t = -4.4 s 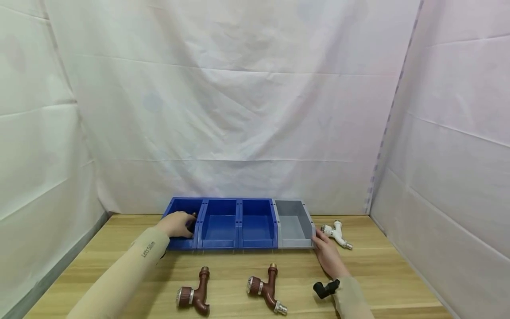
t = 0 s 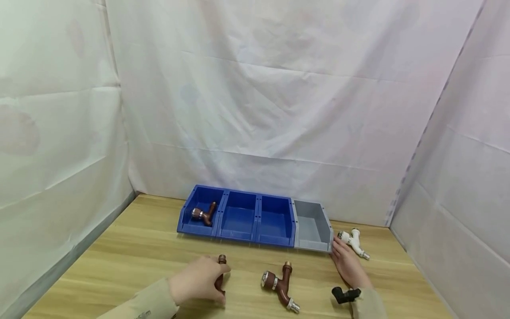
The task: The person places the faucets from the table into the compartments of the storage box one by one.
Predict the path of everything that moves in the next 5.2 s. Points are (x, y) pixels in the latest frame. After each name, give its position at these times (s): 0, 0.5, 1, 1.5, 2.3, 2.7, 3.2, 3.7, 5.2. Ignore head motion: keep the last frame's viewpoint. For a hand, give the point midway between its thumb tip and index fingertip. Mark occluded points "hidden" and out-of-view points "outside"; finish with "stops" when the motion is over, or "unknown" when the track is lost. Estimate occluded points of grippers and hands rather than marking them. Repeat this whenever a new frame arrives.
brown faucet: (219, 280) (219, 280) (220, 280) (220, 281) (220, 280) (222, 280) (224, 282) (225, 279) (230, 263)
left hand: (227, 291) (223, 297) (222, 299) (222, 299) (221, 298) (222, 297) (223, 303) (227, 298) (232, 279)

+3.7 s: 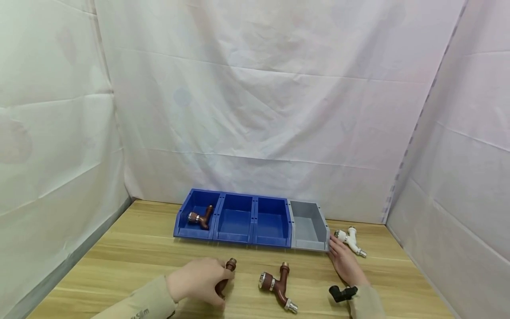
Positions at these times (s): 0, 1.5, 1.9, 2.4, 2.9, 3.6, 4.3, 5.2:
brown faucet: (222, 282) (227, 265) (226, 261) (227, 257) (228, 254) (229, 250) (230, 244) (232, 240)
left hand: (225, 300) (229, 281) (232, 276) (232, 272) (233, 268) (235, 264) (238, 258) (238, 254)

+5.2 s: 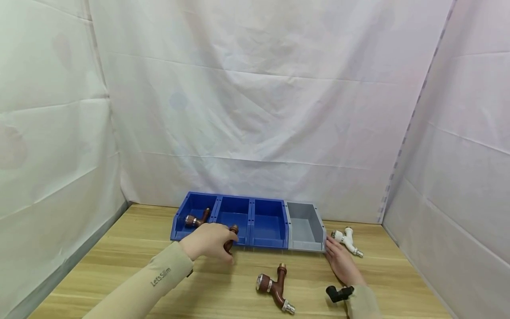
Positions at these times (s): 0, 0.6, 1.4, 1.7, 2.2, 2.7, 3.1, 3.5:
brown faucet: (229, 242) (229, 240) (231, 237) (232, 237) (231, 235) (233, 234) (232, 232) (232, 229)
left hand: (236, 256) (237, 253) (238, 249) (239, 249) (238, 246) (240, 246) (239, 243) (240, 241)

